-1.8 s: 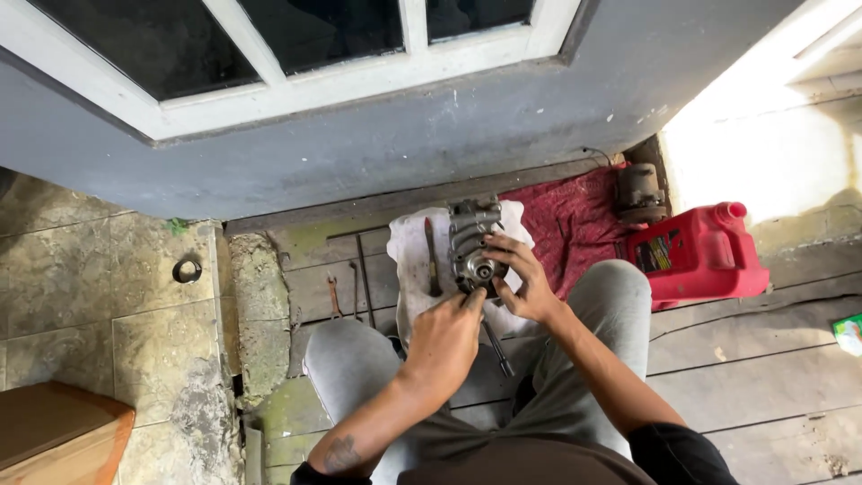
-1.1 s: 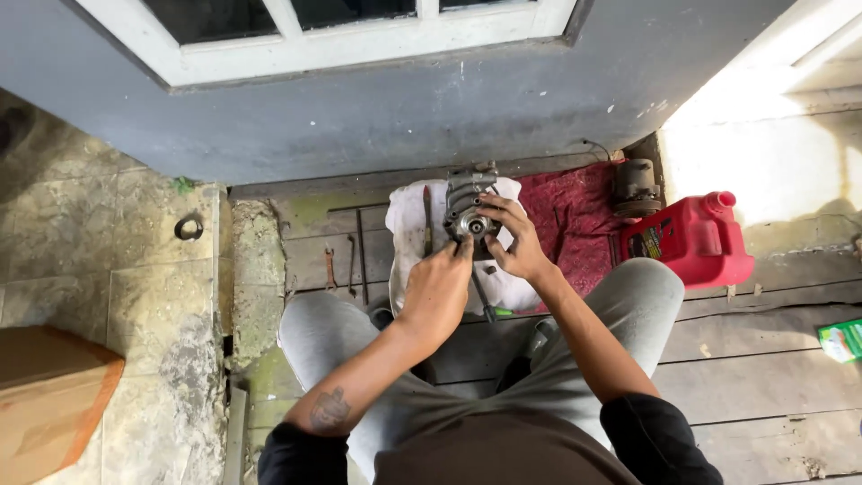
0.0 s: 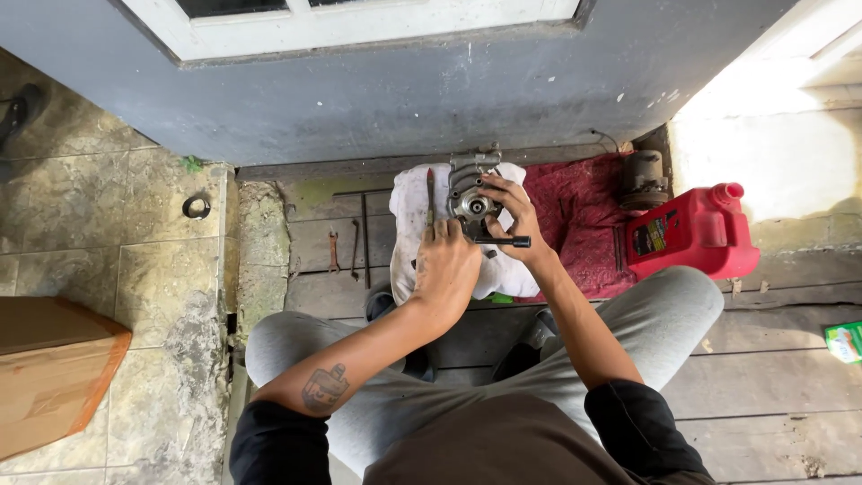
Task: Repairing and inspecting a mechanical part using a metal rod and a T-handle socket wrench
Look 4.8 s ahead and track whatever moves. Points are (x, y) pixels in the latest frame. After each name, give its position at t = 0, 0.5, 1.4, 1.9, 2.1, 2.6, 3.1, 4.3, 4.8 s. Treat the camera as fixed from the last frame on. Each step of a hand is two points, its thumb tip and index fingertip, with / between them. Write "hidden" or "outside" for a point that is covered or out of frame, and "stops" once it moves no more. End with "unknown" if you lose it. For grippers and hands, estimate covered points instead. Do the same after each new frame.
black three-way socket wrench: (467, 240) (469, 237) (467, 235) (461, 237) (460, 236) (462, 234) (459, 233) (457, 221) (459, 229)
left hand: (457, 235)/(458, 239) (466, 238)/(467, 237) (466, 248)/(476, 222) (464, 254)/(458, 229) (459, 251)/(462, 229) (451, 242)/(466, 225) (453, 247)/(467, 226) (470, 233)/(456, 202) (461, 235)/(465, 224)

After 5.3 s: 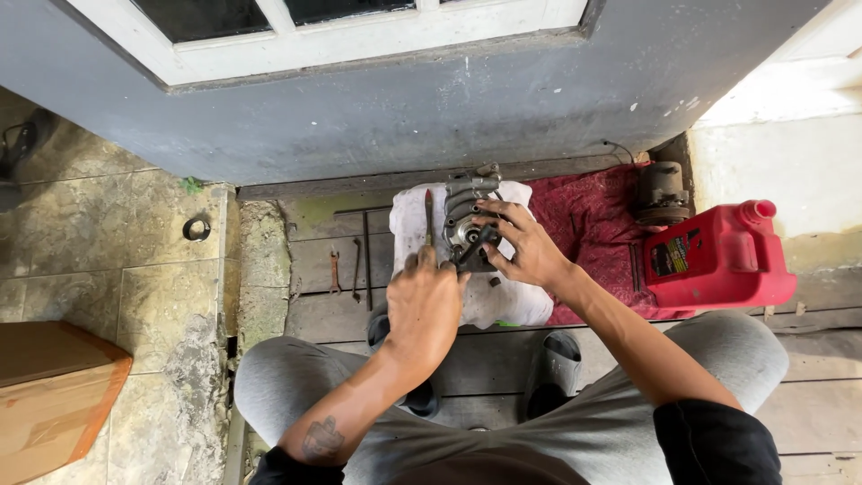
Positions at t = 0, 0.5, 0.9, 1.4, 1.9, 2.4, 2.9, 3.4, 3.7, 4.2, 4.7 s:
left hand: (465, 282)/(446, 282) (461, 277)/(459, 259) (453, 289)/(448, 279) (454, 271)/(451, 245) (447, 288)/(453, 264) (460, 280)/(450, 251) (457, 279)/(468, 260) (447, 282)/(455, 259) (462, 285)/(446, 278) (452, 280)/(462, 254) (447, 287)/(461, 276)

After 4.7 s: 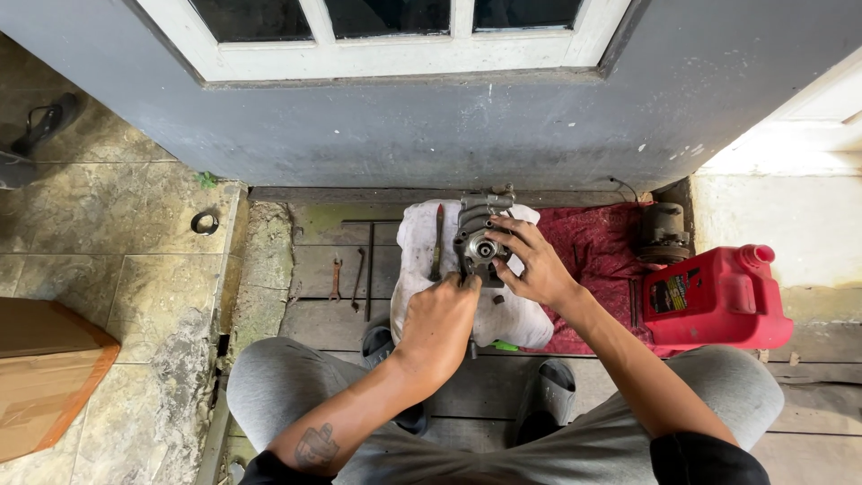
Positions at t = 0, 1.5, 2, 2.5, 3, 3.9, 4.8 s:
left hand: (457, 298)/(471, 288) (459, 299)/(451, 284) (461, 291)/(457, 261) (449, 298)/(457, 277) (469, 286)/(455, 259) (469, 283)/(459, 265) (445, 290)/(458, 274)

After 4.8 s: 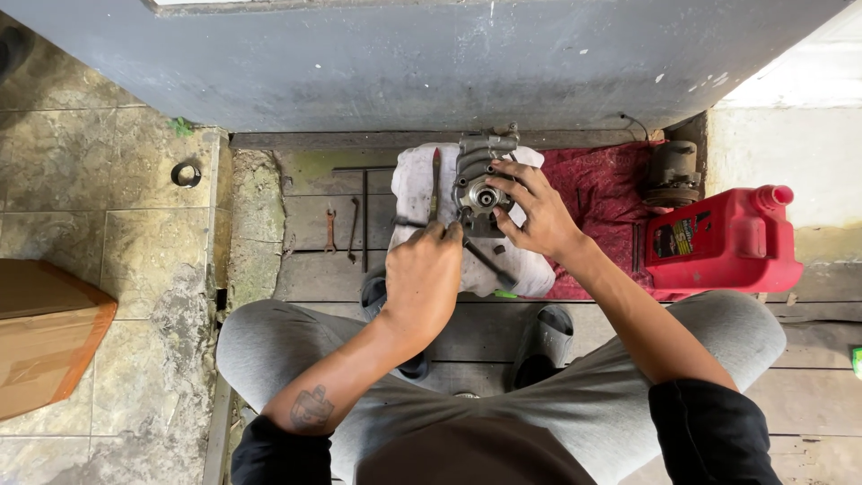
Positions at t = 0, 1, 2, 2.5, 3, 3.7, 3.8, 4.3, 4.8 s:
left hand: (440, 245)/(454, 227) (458, 244)/(473, 214) (451, 241)/(471, 216) (452, 248)/(460, 223) (457, 240)/(467, 217) (453, 258)/(457, 235) (460, 255)/(455, 236) (460, 236)/(461, 223) (451, 263)/(463, 231)

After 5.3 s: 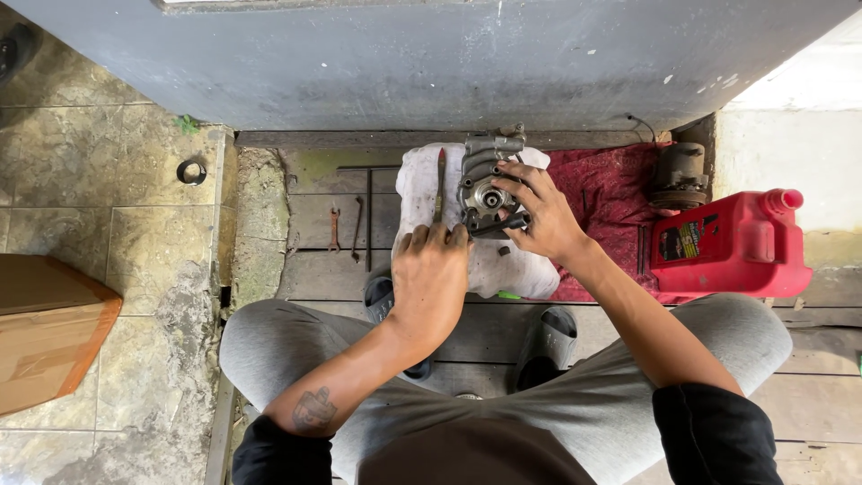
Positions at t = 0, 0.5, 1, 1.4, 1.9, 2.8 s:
left hand: (466, 248)/(456, 228) (471, 252)/(475, 233) (473, 259)/(464, 236) (476, 239)/(457, 232) (464, 256)/(474, 226) (470, 240)/(464, 225)

